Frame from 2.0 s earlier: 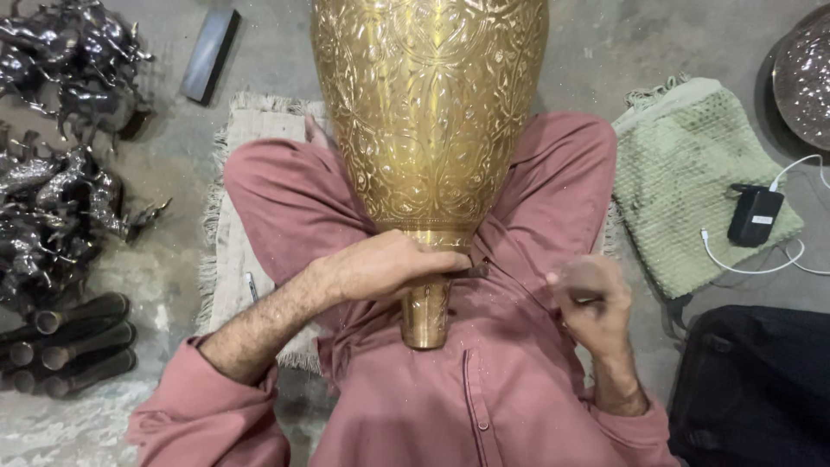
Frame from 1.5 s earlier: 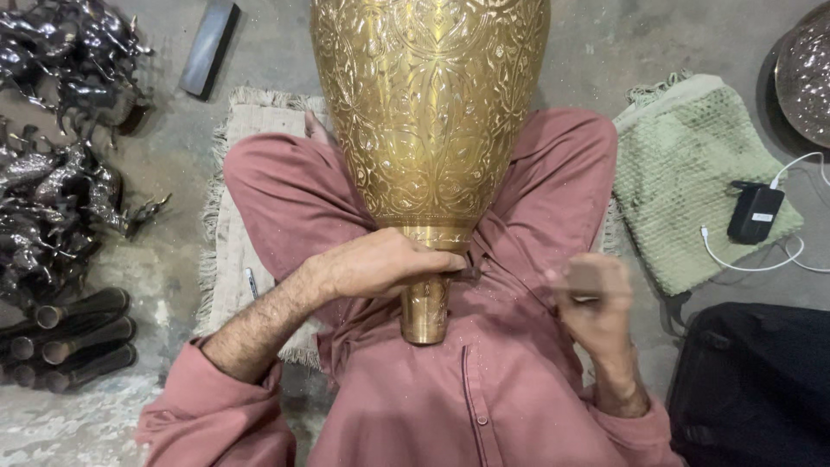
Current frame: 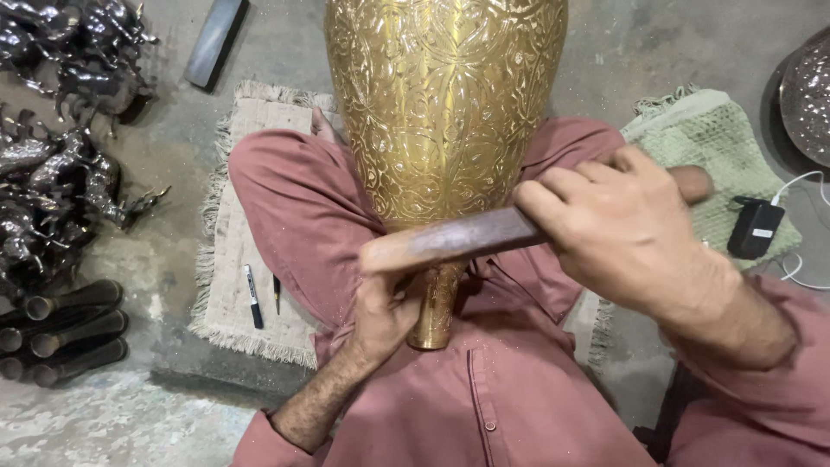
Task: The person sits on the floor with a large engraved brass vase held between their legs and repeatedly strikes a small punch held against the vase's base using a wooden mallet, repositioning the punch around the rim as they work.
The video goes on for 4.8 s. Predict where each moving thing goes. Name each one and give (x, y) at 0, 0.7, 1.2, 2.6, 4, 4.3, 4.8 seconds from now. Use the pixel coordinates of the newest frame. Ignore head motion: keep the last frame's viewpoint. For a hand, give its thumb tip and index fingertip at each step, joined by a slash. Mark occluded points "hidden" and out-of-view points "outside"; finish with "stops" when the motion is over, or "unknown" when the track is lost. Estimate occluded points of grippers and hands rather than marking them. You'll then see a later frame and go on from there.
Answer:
wooden mallet: (532, 222) (517, 244) (523, 242) (512, 190) (527, 231) (532, 224) (510, 235)
left hand: (415, 277)/(416, 255) (422, 289)/(420, 273) (419, 289)/(420, 274) (425, 272)/(423, 237) (417, 283)/(418, 261) stops
right hand: (534, 219)/(533, 199) (542, 241)/(528, 217) (537, 240)/(519, 212) (549, 224)/(547, 182) (540, 222)/(534, 198) (540, 226)/(533, 193) (540, 234)/(529, 204)

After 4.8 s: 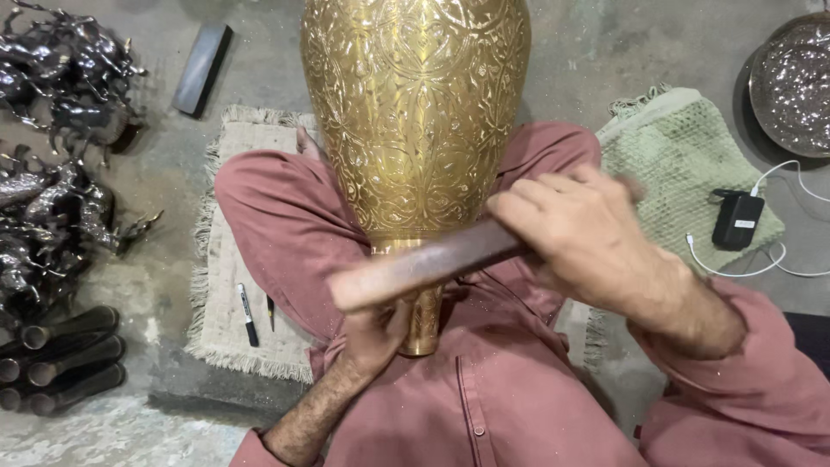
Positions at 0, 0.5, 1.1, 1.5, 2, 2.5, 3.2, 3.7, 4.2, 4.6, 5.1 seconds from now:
wooden mallet: (486, 243) (469, 233) (505, 232) (508, 234) (506, 232) (498, 238) (510, 255) (534, 211) (508, 231) (501, 217) (496, 197)
small metal punch: hidden hidden hidden hidden hidden hidden (430, 261) (430, 260) (433, 259) (410, 257) (415, 257)
left hand: (408, 290)/(406, 268) (408, 292)/(404, 273) (400, 288)/(405, 266) (408, 295)/(402, 271) (407, 291)/(410, 275) (407, 289)/(398, 262) (428, 290)/(430, 258) (425, 290)/(428, 256) (425, 289)/(430, 254) (408, 284)/(416, 252) (413, 285)/(414, 256)
right hand: (516, 240)/(502, 211) (502, 239)/(498, 201) (519, 228)/(509, 206) (519, 236)/(506, 208) (493, 249)/(505, 209) (519, 256)/(512, 211) (521, 276)/(531, 254) (527, 244)/(536, 218) (529, 242)/(526, 214) (530, 235)/(529, 208) (505, 235)/(512, 206)

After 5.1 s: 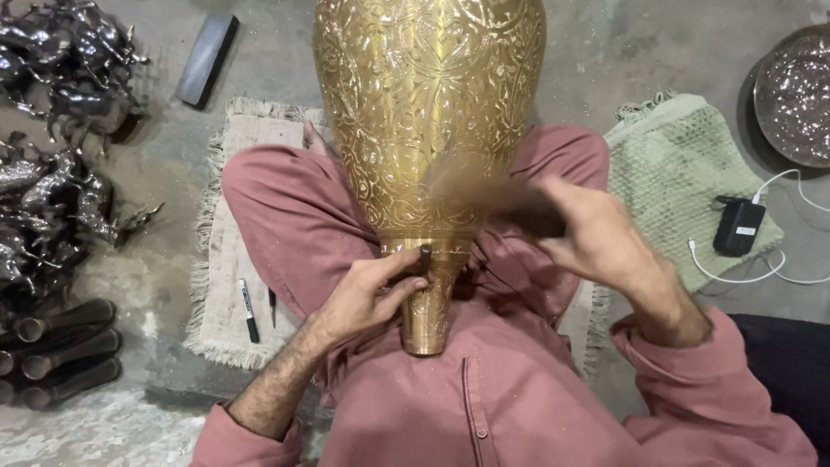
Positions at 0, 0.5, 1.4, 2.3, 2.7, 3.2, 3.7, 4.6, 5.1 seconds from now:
wooden mallet: (508, 198) (516, 225) (510, 262) (517, 246) (524, 248) (527, 253) (525, 242) (523, 249) (521, 228)
small metal punch: (424, 257) (424, 263) (428, 285) (433, 286) (433, 286) (434, 286) (437, 282) stops
left hand: (422, 285)/(423, 256) (422, 288)/(425, 261) (427, 309)/(429, 280) (430, 311)/(432, 281) (429, 312)/(427, 283) (428, 308)/(430, 279) (426, 308)/(429, 279) (430, 306)/(434, 277) (429, 302)/(431, 272)
right hand: (516, 238)/(525, 208) (521, 241)/(529, 214) (516, 289)/(524, 251) (548, 271)/(539, 227) (551, 280)/(536, 238) (551, 271)/(540, 231) (550, 271)/(545, 228) (547, 266)/(537, 228) (539, 268)/(534, 223)

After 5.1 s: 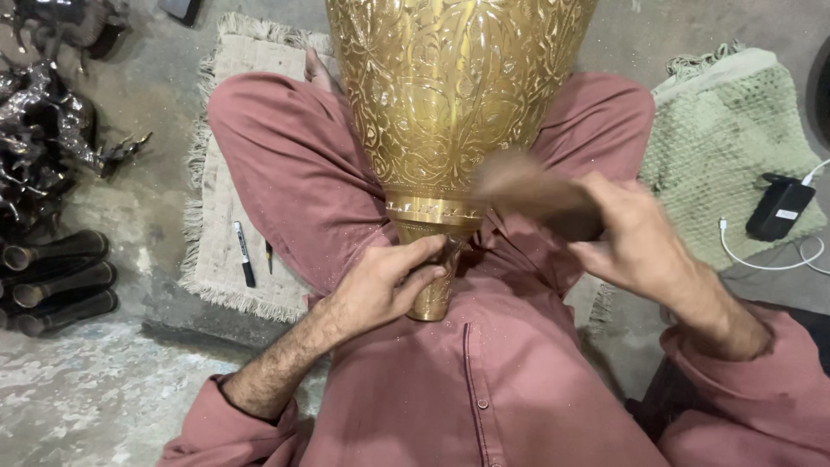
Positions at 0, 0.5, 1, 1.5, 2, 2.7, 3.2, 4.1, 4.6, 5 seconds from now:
wooden mallet: (550, 200) (551, 209) (566, 216) (549, 207) (596, 190) (626, 169) (549, 211) (563, 211) (548, 218) (634, 170)
right hand: (563, 245)/(566, 195) (567, 239)/(571, 188) (544, 244)/(560, 197) (573, 235)/(576, 195) (580, 236)/(579, 188) (553, 228)/(559, 202) (567, 219)/(571, 182) (571, 218)/(574, 191) (572, 233)/(566, 192) (556, 225)/(574, 198)

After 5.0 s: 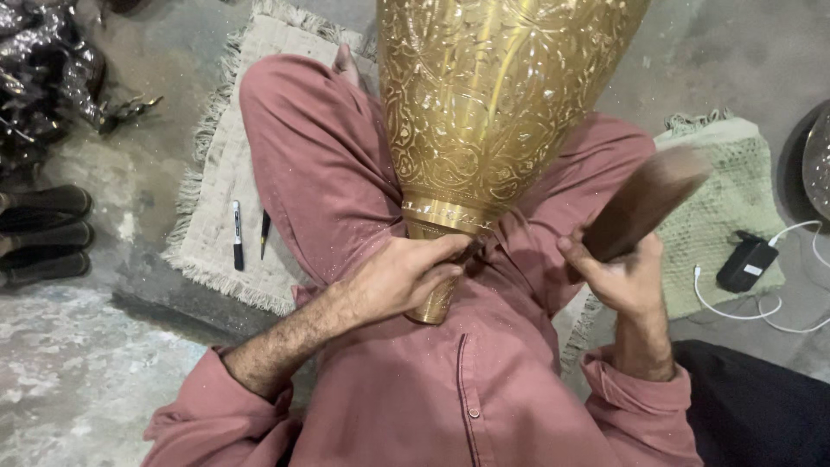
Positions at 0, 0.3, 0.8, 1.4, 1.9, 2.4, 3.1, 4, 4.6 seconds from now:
wooden mallet: (638, 208) (557, 233) (590, 222) (609, 224) (564, 233) (601, 214) (567, 195) (557, 239) (555, 235)
right hand: (559, 248)/(579, 226) (567, 253)/(575, 221) (580, 246)/(578, 210) (591, 252)/(578, 207) (577, 248)/(577, 212) (583, 253)/(605, 200) (565, 240)/(576, 208) (582, 261)/(591, 237) (584, 252)/(587, 216)

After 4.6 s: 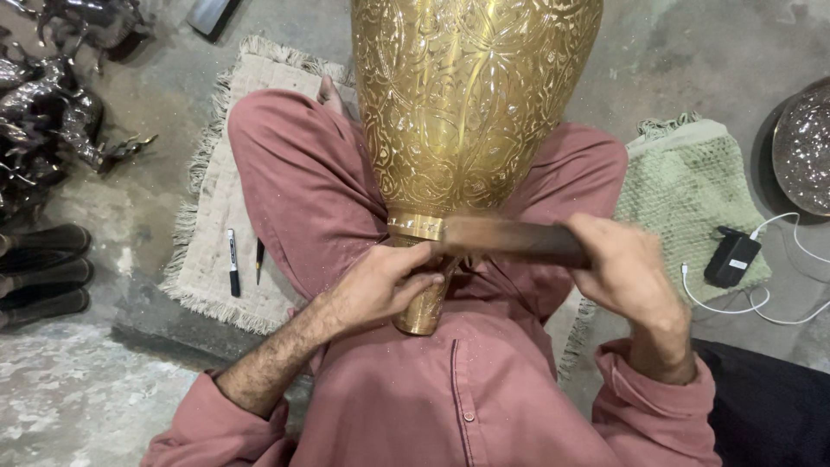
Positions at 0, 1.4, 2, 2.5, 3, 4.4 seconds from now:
wooden mallet: (534, 241) (545, 227) (515, 246) (536, 252) (533, 263) (529, 267)
small metal punch: (438, 253) (433, 249) (430, 268) (435, 276) hidden hidden
left hand: (436, 281)/(446, 254) (431, 275)/(434, 243) (436, 285)/(435, 259) (429, 294)/(435, 264) (421, 294)/(429, 278) (405, 293)/(410, 273)
right hand: (563, 255)/(562, 221) (541, 259)/(552, 226) (538, 279)/(542, 246) (561, 276)/(563, 235) (568, 288)/(556, 236) (567, 284)/(556, 238)

